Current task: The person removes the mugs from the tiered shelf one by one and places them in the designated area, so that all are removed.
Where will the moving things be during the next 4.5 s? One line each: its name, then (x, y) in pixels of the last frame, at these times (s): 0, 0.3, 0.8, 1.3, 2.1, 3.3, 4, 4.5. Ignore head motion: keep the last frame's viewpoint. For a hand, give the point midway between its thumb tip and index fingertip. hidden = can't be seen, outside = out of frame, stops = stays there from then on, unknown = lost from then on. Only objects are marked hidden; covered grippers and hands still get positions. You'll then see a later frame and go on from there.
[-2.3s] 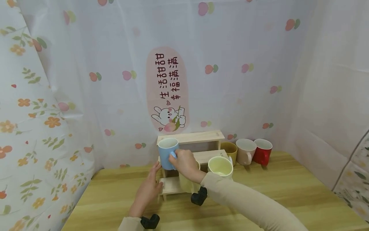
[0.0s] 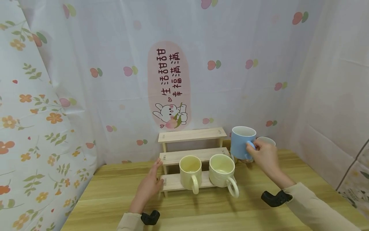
light blue mug: (243, 142) (246, 150) (246, 160) (244, 166) stops
right hand: (254, 150) (257, 157) (256, 167) (254, 172) (251, 175) (251, 176) (247, 180) (239, 183)

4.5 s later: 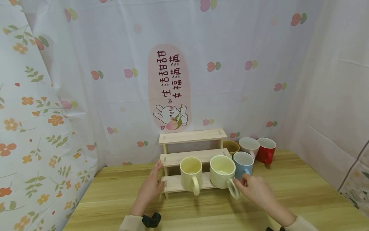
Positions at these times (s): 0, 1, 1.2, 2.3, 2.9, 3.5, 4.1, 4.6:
wide cream textured mug: (223, 171) (223, 172) (225, 173) (267, 175) (269, 178) (266, 174) (265, 170) (265, 168)
right hand: (240, 184) (237, 188) (241, 188) (284, 191) (286, 190) (280, 186) (276, 182) (275, 180)

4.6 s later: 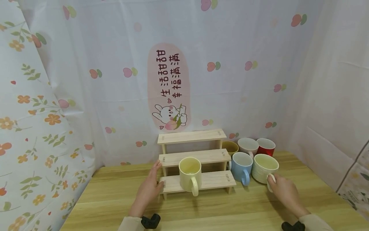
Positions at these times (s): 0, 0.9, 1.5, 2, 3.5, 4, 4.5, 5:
right hand: (274, 181) (272, 178) (277, 176) (264, 181) (210, 184) (199, 191) (206, 186) (205, 184)

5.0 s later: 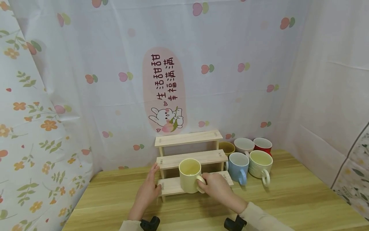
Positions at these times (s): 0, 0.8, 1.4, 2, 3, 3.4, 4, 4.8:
pale yellow mug: (190, 176) (199, 178) (221, 180) (241, 183) (255, 190) (258, 188) (256, 182) (256, 180)
right hand: (202, 184) (214, 187) (238, 191) (256, 189) (273, 198) (274, 198) (269, 194) (266, 193)

